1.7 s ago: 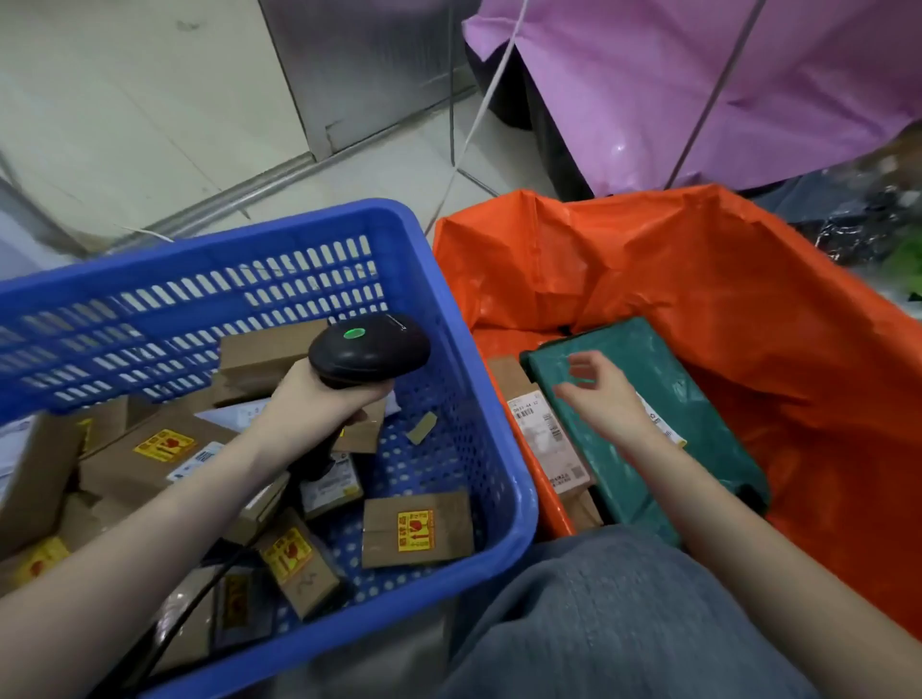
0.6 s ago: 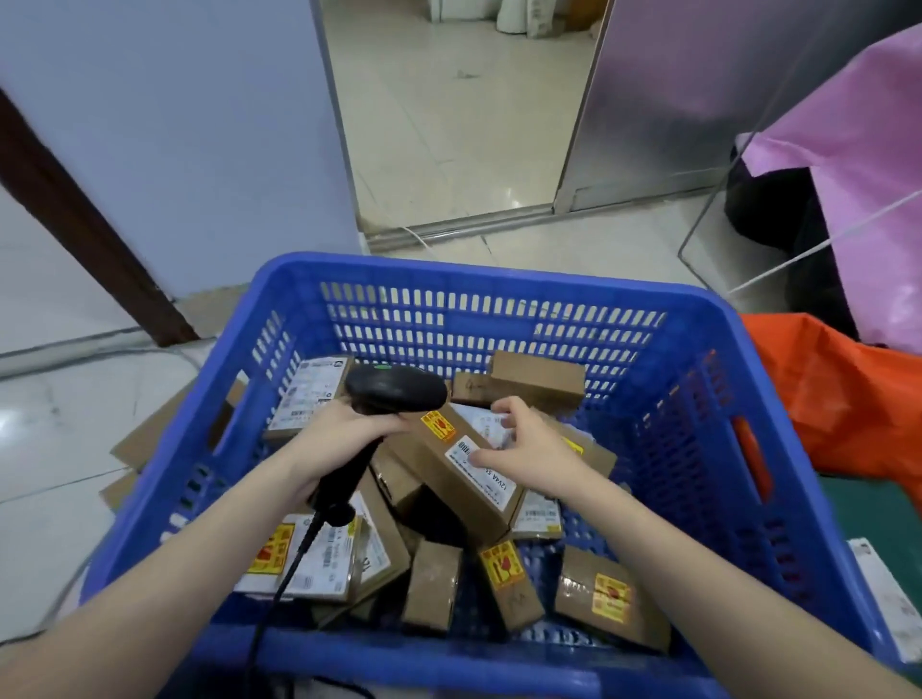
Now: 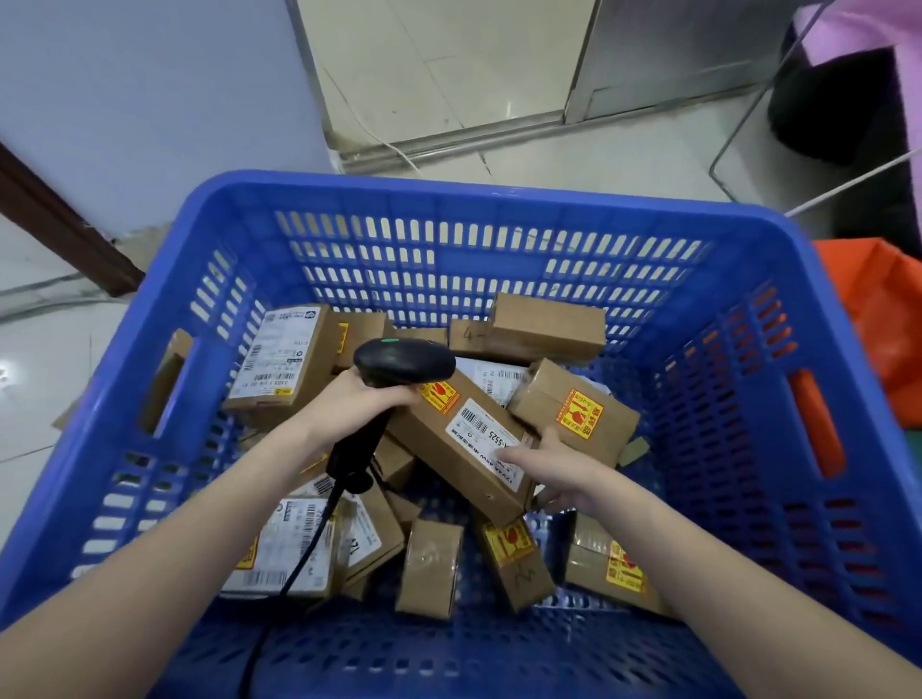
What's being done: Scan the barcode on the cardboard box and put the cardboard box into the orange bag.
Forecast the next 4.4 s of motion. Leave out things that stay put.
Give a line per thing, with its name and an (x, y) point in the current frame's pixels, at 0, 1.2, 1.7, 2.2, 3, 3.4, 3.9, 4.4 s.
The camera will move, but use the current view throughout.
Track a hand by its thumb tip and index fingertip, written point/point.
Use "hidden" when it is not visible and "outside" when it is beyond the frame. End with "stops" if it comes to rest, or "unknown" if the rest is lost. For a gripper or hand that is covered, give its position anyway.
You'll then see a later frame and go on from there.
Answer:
black barcode scanner: (401, 368) (468, 226) (481, 227) (488, 230) (466, 207) (874, 219) outside outside
flat cardboard box labeled 12V4A-5525: (464, 440) (708, 248) (691, 219) (695, 219) (783, 192) outside outside outside
left hand: (425, 392)/(424, 375) (530, 282)/(488, 203) (532, 273)/(517, 257) (527, 288)/(523, 289) (524, 258)/(512, 233) (883, 292)/(907, 278) outside outside
right hand: (493, 446)/(541, 424) (713, 303)/(779, 244) (688, 262)/(777, 202) (692, 261)/(782, 200) (825, 203)/(894, 158) outside outside outside

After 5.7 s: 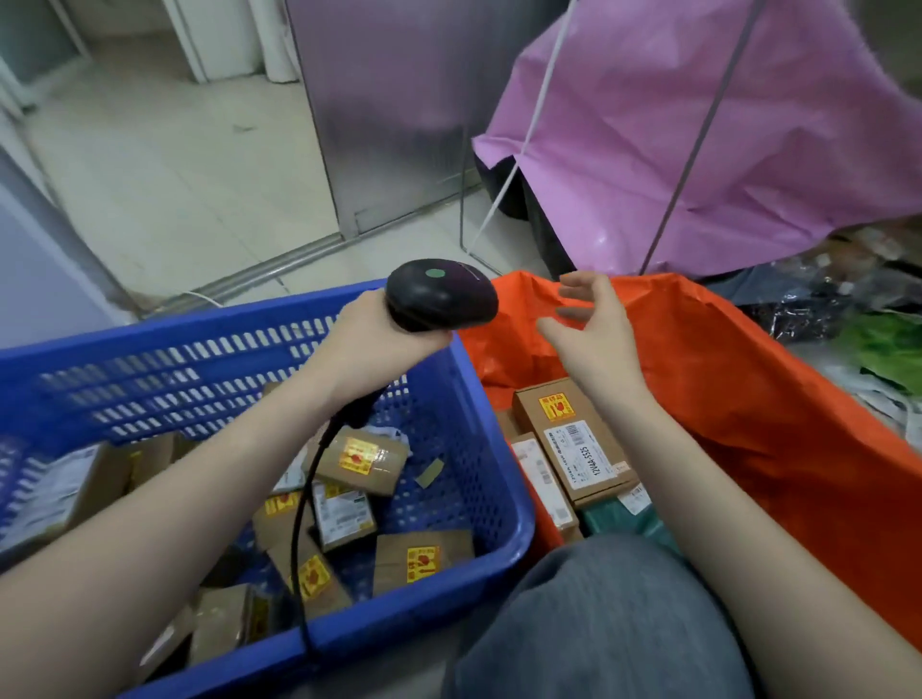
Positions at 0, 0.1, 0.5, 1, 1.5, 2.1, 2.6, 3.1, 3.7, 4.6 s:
black barcode scanner: (439, 298) (379, 296) (187, 375) (236, 434) (237, 431) (80, 320) (61, 334) (21, 336) (56, 342) (134, 373)
small cardboard box with fragile sticker on its white label: (360, 460) (360, 460) (360, 460) (332, 457) (328, 447) (246, 350) (204, 322) (176, 356) (221, 339) (269, 298)
left hand: (448, 333)/(421, 336) (390, 333)/(373, 327) (208, 404)/(201, 385) (242, 453)/(237, 459) (248, 449)/(245, 456) (129, 349)/(117, 339) (132, 371)/(135, 343) (79, 362)/(122, 329) (126, 373)/(139, 340) (165, 403)/(153, 383)
right hand: (539, 320)/(555, 280) (490, 308)/(497, 262) (311, 369)/(311, 311) (332, 476)/(331, 416) (330, 474)/(326, 404) (250, 339)/(289, 283) (286, 290)/(241, 302) (229, 305)/(214, 314) (241, 345)/(267, 326) (272, 310)/(339, 280)

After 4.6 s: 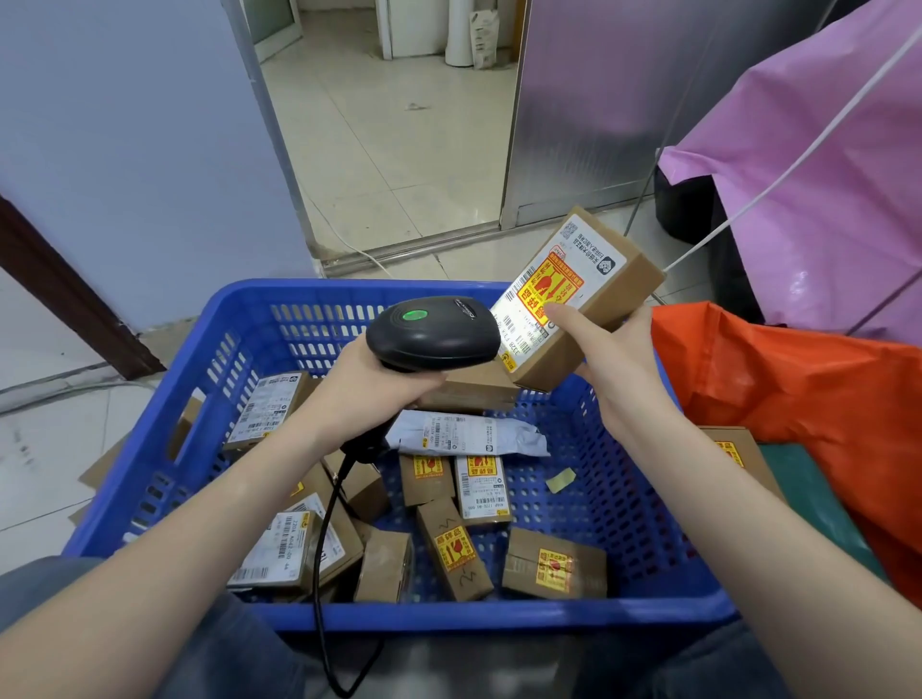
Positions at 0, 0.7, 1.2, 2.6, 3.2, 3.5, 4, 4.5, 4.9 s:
black barcode scanner: (431, 337) (436, 346) (435, 327) (906, 508) (892, 494) (894, 446) (707, 309) (401, 319) (408, 339)
small cardboard box with fragile sticker on its white label: (573, 298) (576, 296) (592, 296) (888, 609) (824, 607) (812, 597) (812, 597) hidden hidden
left hand: (448, 370)/(444, 350) (443, 381)/(441, 375) (460, 357)/(454, 340) (905, 537)/(896, 538) (888, 522)/(888, 526) (905, 491)/(906, 488) (730, 363)/(719, 367) (424, 350)/(421, 355) (420, 361)/(422, 365)
right hand: (545, 305)/(596, 286) (548, 301)/(601, 283) (574, 300)/(620, 270) (911, 598)/outside (881, 582)/(921, 576) outside (822, 366)/(876, 304) (543, 359)/(574, 299) (480, 388)/(502, 340)

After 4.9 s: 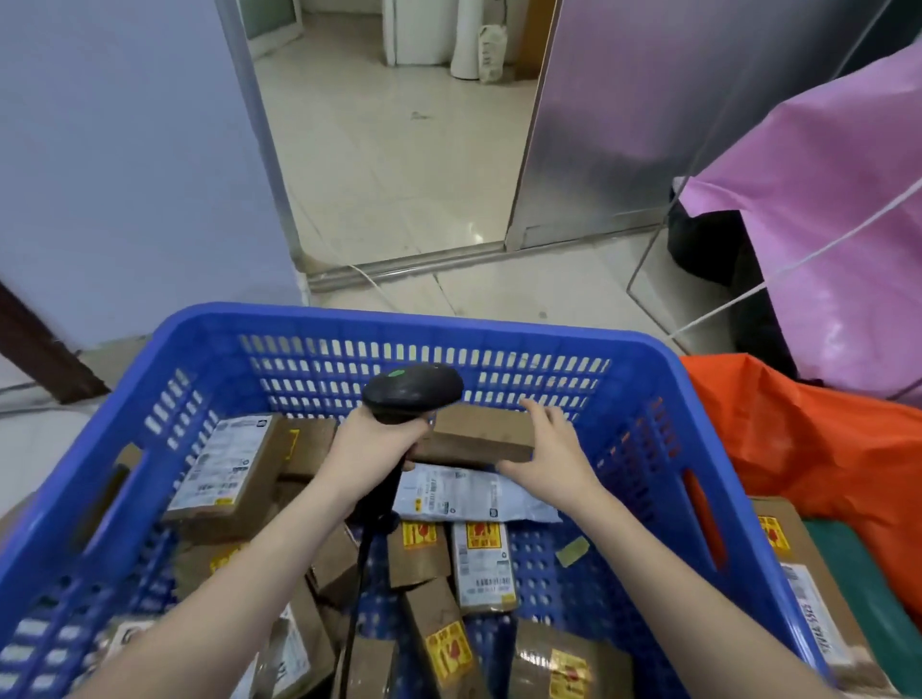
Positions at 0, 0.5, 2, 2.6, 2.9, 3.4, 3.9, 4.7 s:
black barcode scanner: (409, 393) (410, 420) (399, 379) (393, 368) (439, 391) (411, 371) (421, 416) (411, 412)
cardboard box with white shipping label: (480, 432) (469, 431) (540, 406) (555, 351) (569, 350) (606, 336) (614, 361) (622, 371)
left hand: (423, 424)/(425, 428) (421, 442)/(422, 438) (471, 410)/(458, 384) (464, 404)/(449, 365) (514, 447)/(490, 391) (475, 427)/(474, 401) (463, 476)/(468, 392) (437, 458)/(443, 437)
right hand: (494, 455)/(521, 393) (491, 452)/(497, 403) (598, 443)/(570, 326) (583, 387)/(573, 324) (600, 359)/(573, 303) (648, 333)/(574, 319) (661, 334)/(579, 337) (667, 333)/(580, 346)

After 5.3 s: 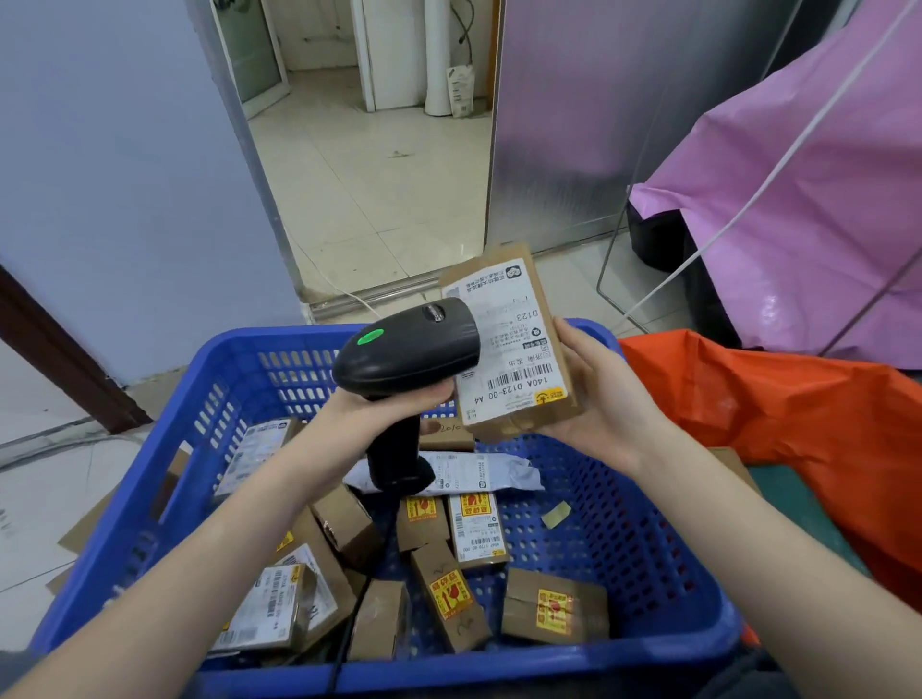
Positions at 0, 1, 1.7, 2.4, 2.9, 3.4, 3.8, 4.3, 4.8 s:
black barcode scanner: (406, 353) (883, 369) (808, 443) (839, 383) (722, 284) (372, 341) (337, 374) (374, 409) (378, 396)
cardboard box with white shipping label: (509, 343) outside (812, 512) stops
cardboard box with handwritten 4-2-2010: (445, 434) (445, 434) (445, 434) (445, 434) (445, 434) (445, 434) (445, 434) (445, 434) (426, 434)
left hand: (453, 397)/(447, 355) (919, 417)/(907, 395) (831, 474)/(823, 475) (872, 419)/(862, 424) (783, 333)/(762, 346) (415, 376)/(414, 378) (363, 391)/(348, 415) (389, 422)/(380, 433) (393, 410)/(392, 420)
right hand: (548, 324)/(499, 329) outside (835, 530)/(841, 523) (876, 449)/(903, 429) (846, 327)/(868, 268) (542, 344)/(558, 286) (459, 388)/(472, 346) (436, 432)/(444, 397) (442, 444)/(439, 409)

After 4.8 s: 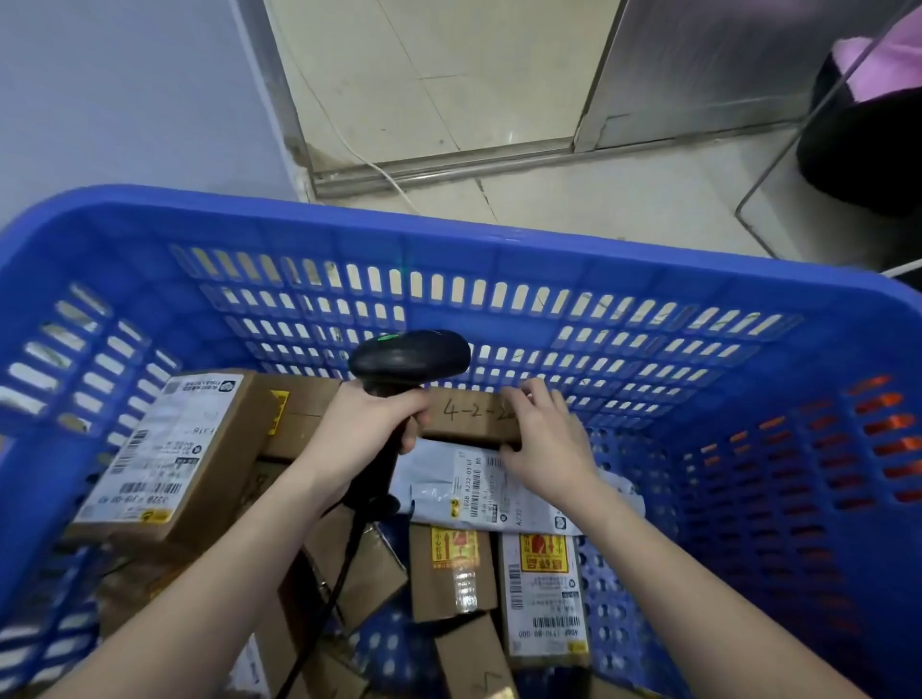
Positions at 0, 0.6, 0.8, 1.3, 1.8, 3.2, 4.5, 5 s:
black barcode scanner: (406, 363) (394, 374) (381, 343) hidden hidden hidden hidden hidden
cardboard box with handwritten 4-2-2010: (473, 414) (485, 414) (499, 390) (838, 286) hidden outside outside hidden
left hand: (433, 393)/(428, 413) (420, 407)/(418, 424) (422, 384)/(415, 402) unknown
right hand: (502, 443)/(502, 381) (505, 448)/(515, 395) (523, 429)/(533, 361) unknown

